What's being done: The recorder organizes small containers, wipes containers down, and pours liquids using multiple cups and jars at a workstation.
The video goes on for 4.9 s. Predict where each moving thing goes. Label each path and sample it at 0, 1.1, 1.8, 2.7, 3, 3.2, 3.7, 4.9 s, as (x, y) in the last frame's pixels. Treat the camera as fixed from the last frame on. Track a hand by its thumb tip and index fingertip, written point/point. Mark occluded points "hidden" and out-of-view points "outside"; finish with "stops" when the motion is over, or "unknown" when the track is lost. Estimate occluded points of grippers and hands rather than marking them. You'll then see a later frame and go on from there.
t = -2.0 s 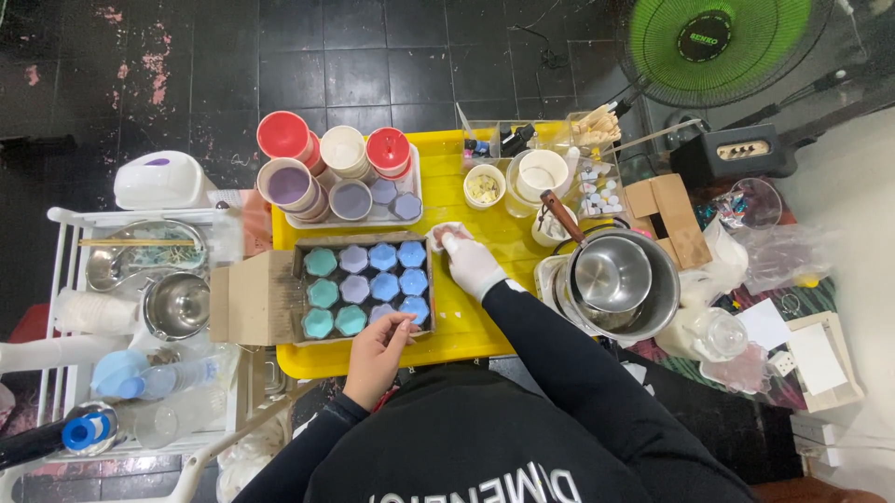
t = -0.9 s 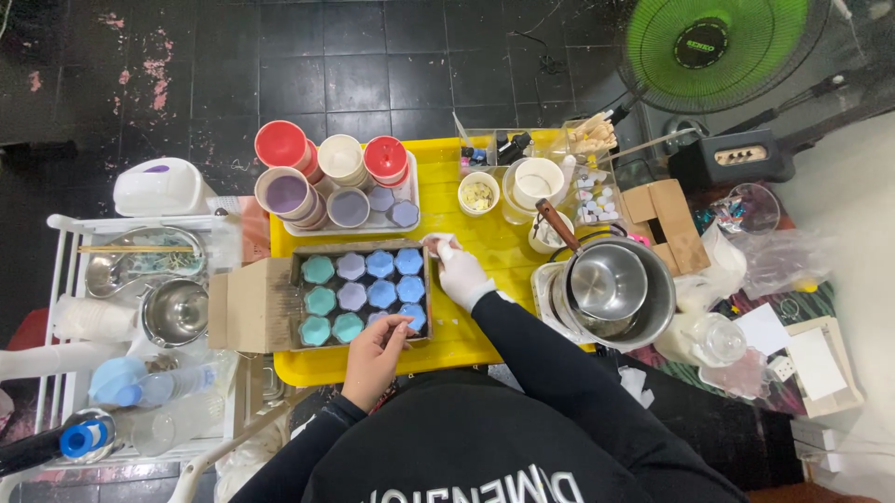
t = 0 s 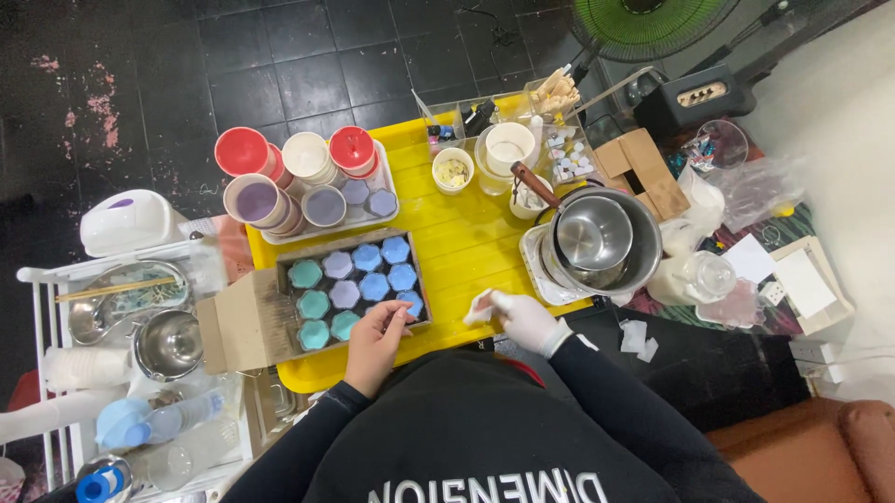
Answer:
crumpled white tissue: (480, 310) (484, 262) (445, 324) (378, 351) (354, 365) (337, 367) (355, 360) hidden
left hand: (403, 314)/(411, 305) (396, 334)/(404, 325) (392, 336)/(401, 328) (344, 353)/(352, 341) (314, 368)/(320, 354) (296, 369)/(303, 355) (363, 393)/(363, 384) (554, 210)/(588, 194)
right hand: (501, 319)/(476, 311) (493, 272)/(486, 264) (451, 335)/(443, 329) (378, 366)/(368, 360) (361, 380)/(333, 367) (347, 401)/(324, 369) (402, 375)/(366, 372) (644, 282)/(639, 267)

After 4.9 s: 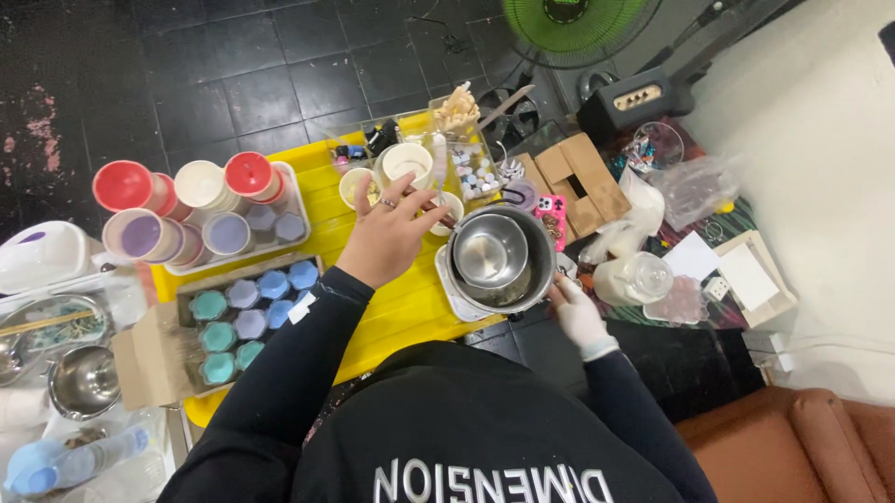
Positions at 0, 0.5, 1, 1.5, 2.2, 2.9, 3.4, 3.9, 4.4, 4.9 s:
clear plastic cup: (403, 170) (403, 170) (403, 170) (403, 170) (395, 169) (338, 199) (288, 302) (319, 315) (322, 307) (325, 313)
white paper cup: (407, 165) (407, 165) (407, 165) (407, 165) (397, 162) (346, 198) (285, 308) (346, 312) (404, 299) (391, 297)
left hand: (411, 226)/(444, 209) (417, 225)/(444, 218) (412, 266)/(438, 241) (358, 297)/(357, 277) (301, 325)/(303, 312) (331, 266)/(261, 188) (323, 317)/(262, 276) (327, 334)/(260, 293) (323, 328)/(259, 284) (306, 340)/(267, 286)
right hand: (550, 289)/(547, 273) (534, 286)/(530, 275) (536, 282)/(529, 278) (486, 188)/(481, 169) (403, 186)/(397, 179) (350, 224)/(352, 226) (302, 337)/(284, 329) (348, 344)/(362, 328) (384, 334)/(394, 280) (366, 340)/(365, 262)

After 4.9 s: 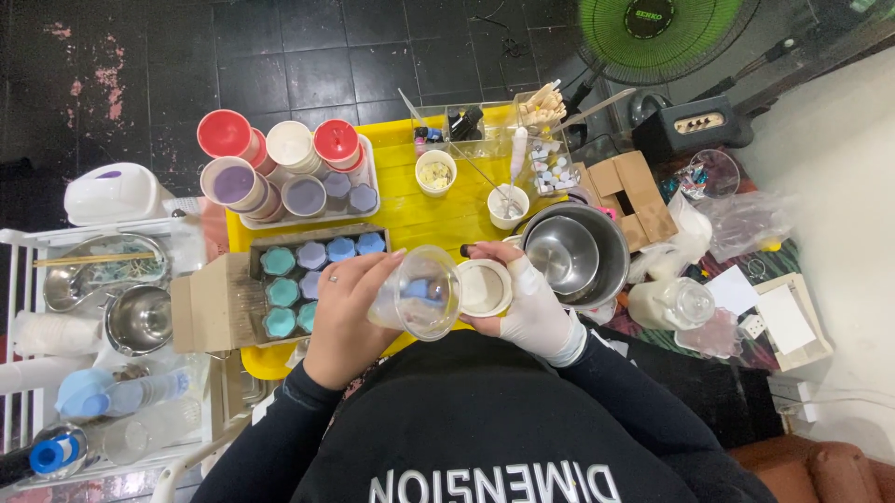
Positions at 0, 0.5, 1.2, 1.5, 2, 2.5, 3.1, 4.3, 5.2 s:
clear plastic cup: (417, 293) (417, 291) (420, 291) (424, 290) (435, 289) (472, 288) (457, 250) (445, 263) (453, 279)
white paper cup: (480, 288) (476, 292) (478, 292) (481, 293) (497, 294) (553, 307) (685, 306) (682, 283) (662, 264)
left hand: (414, 315)/(398, 255) (412, 319)/(402, 252) (409, 315)/(408, 250) (411, 311)/(413, 250) (418, 309)/(427, 248) (477, 324)/(462, 247) (484, 284)/(441, 217) (474, 297)/(426, 231) (472, 308)/(434, 248)
right hand: (465, 324)/(475, 249) (460, 330)/(473, 251) (462, 332)/(475, 249) (467, 333)/(480, 248) (480, 331)/(496, 250) (528, 344)/(558, 258) (650, 321)/(708, 278) (659, 297)/(706, 241) (635, 284)/(673, 229)

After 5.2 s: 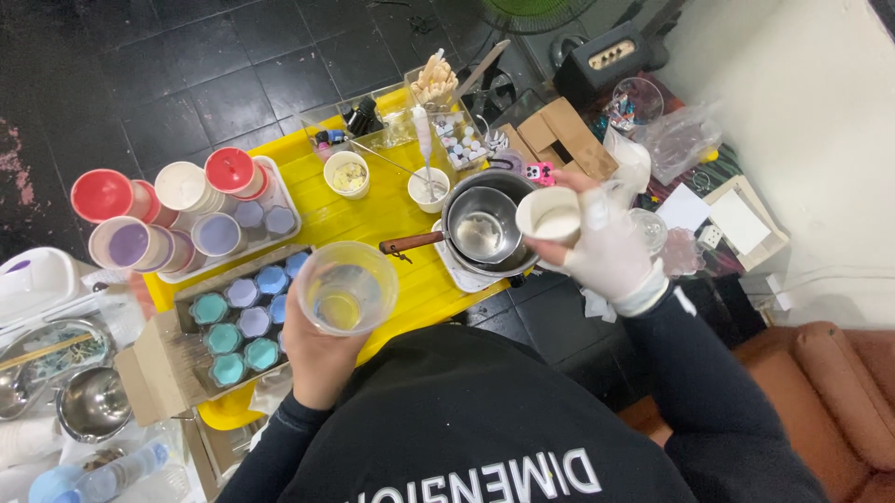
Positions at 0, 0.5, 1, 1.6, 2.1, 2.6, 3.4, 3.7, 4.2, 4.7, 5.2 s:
clear plastic cup: (345, 289) (372, 307) (363, 315) (362, 310) (376, 306) (379, 299) (375, 300) (373, 306) (374, 308) (372, 311) (368, 317)
white paper cup: (550, 218) (444, 295) (430, 304) (433, 306) (445, 302) (560, 273) (584, 238) (583, 235) (576, 234) (549, 235) (553, 228)
left hand: (377, 312)/(318, 263) (372, 332)/(350, 270) (354, 341)/(351, 273) (340, 337)/(358, 266) (376, 336)/(363, 258) (413, 334)/(363, 261) (405, 332)/(355, 268) (405, 335)/(357, 272) (405, 336)/(358, 273) (403, 342)/(353, 278) (398, 348)/(345, 284)
right hand: (531, 245)/(550, 181) (439, 335)/(434, 253) (426, 346)/(423, 261) (426, 346)/(433, 251) (437, 342)/(447, 248) (543, 314)/(575, 223) (564, 260)/(601, 194) (565, 260)/(595, 194) (559, 257)/(581, 187) (546, 259)/(524, 204) (556, 257)/(532, 203)

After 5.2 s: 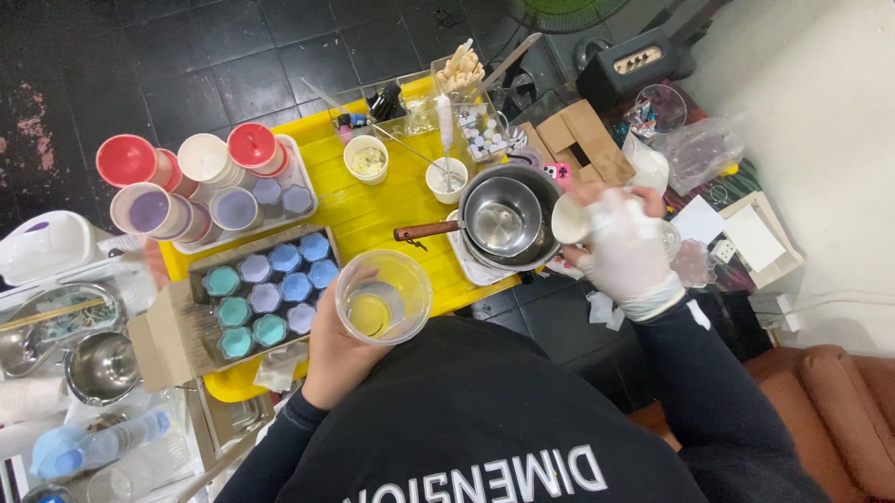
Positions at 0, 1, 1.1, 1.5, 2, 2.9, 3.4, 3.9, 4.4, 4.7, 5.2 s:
clear plastic cup: (382, 298) (352, 279) (341, 232) (376, 175) (388, 170) (393, 147) stops
white paper cup: (572, 219) (357, 275) (348, 225) (377, 170) (389, 168) (393, 154) stops
white paper cup: (203, 158) (203, 158) (203, 158) (203, 158) (203, 158) (208, 157) (219, 156) (207, 159) (207, 152) (204, 143) (272, 233)
left hand: (409, 331)/(360, 263) (394, 329)/(284, 275) (369, 327)/(261, 284) (326, 342)/(258, 312) (334, 334)/(287, 298) (229, 186)/(187, 156) (225, 171)/(224, 166) (211, 179)/(207, 167) (211, 170)/(207, 162) (213, 165)/(207, 157) (257, 261)/(250, 249)
right hand: (572, 249)/(552, 193) (364, 329)/(297, 247) (353, 280)/(285, 183) (378, 201)/(330, 123) (395, 199)/(363, 134) (376, 251)/(358, 168) (408, 277)/(391, 205) (402, 270)/(387, 205) (391, 276)/(376, 217) (393, 276)/(378, 215) (365, 285)/(346, 222)

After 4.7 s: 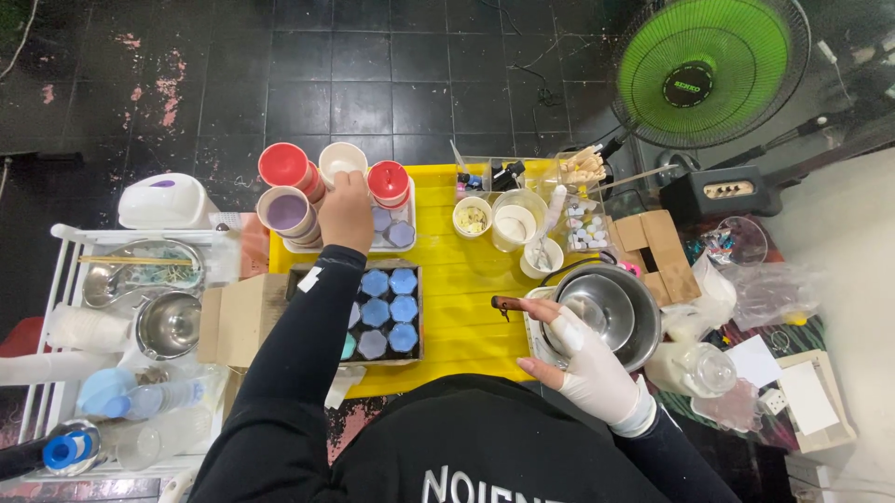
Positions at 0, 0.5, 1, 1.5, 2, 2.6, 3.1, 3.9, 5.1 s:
white paper cup: hidden (438, 292) (480, 378) (462, 351) (443, 310) stops
white paper cup: hidden (421, 285) (441, 336) (405, 317) (425, 343) (481, 382) (482, 314) (468, 285) (468, 285)
white paper cup: hidden (408, 280) (420, 327) (392, 319) (414, 344) (468, 371) (440, 364) (476, 356) (495, 332)
white paper cup: (343, 163) (396, 277) (402, 324) (375, 322) (398, 349) (451, 361) (421, 356) (458, 347) (452, 349)
left hand: (360, 194)/(358, 186) (403, 310)/(400, 297) (411, 372)/(408, 355) (391, 351)/(383, 341) (412, 377)/(407, 366) (454, 394)/(450, 380) (427, 386)/(423, 375) (461, 376)/(456, 368) (447, 380)/(450, 349)
right hand: (524, 366)/(524, 303) (502, 369)/(505, 305) (471, 413)/(468, 318) (454, 371)/(465, 311) (438, 349)/(446, 281) (473, 409)/(484, 359) (476, 337)/(510, 304) (493, 372)/(501, 334) (480, 363)/(517, 310)

